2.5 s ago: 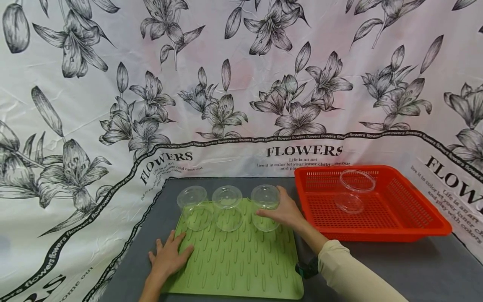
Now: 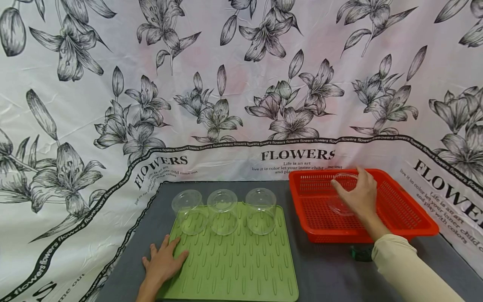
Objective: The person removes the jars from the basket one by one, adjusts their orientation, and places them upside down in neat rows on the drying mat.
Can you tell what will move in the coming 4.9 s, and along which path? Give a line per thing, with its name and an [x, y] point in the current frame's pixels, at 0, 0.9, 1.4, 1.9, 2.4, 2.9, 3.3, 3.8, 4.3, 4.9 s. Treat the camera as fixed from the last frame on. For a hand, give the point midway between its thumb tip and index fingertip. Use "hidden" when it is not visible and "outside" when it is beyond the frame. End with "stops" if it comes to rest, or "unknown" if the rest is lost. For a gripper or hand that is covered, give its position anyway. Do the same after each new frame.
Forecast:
clear plastic jar: [345, 195] [346, 193] [345, 193] [345, 192] [343, 188] [330, 182] [313, 183] [297, 196] [279, 209] [264, 232]
right hand: [346, 172] [355, 180] [351, 182] [352, 180] [348, 174] [338, 166] [321, 168] [303, 181] [286, 196] [267, 219]

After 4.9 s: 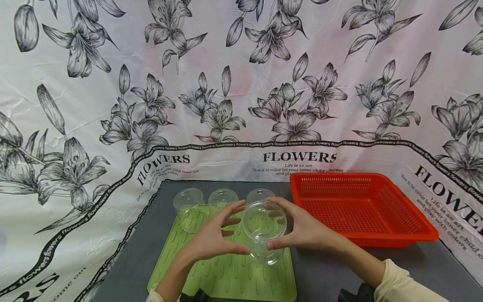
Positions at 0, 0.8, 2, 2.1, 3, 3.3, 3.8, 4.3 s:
clear plastic jar: [265, 232] [256, 239] [248, 231] [248, 231] [251, 232] [252, 235] [255, 242] [252, 244]
left hand: [251, 223] [253, 229] [236, 218] [236, 217] [236, 217] [236, 217] [249, 231] [254, 240]
right hand: [268, 219] [258, 229] [266, 230] [266, 231] [267, 230] [267, 233] [266, 239] [265, 243]

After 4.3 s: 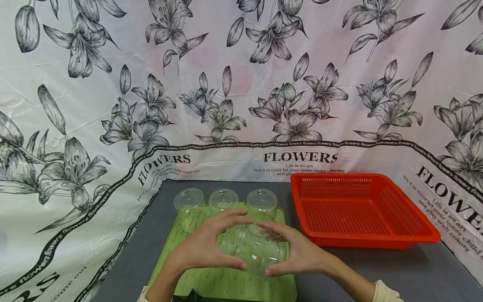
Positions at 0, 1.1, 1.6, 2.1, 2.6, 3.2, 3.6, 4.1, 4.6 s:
clear plastic jar: [252, 245] [249, 236] [244, 234] stops
left hand: [254, 240] [240, 229] [231, 224] [228, 221] [227, 219] [226, 217] [223, 215] [193, 214] [172, 212]
right hand: [265, 244] [272, 235] [271, 234] [270, 231] [266, 226] [262, 223] [260, 223] [258, 226] [256, 227]

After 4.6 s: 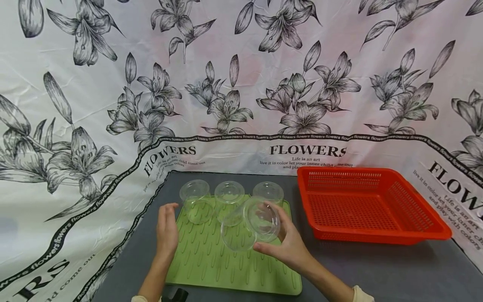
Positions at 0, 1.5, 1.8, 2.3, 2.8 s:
clear plastic jar: [250, 224] [272, 245] stops
left hand: [178, 204] [189, 225] unknown
right hand: [263, 221] [278, 235] stops

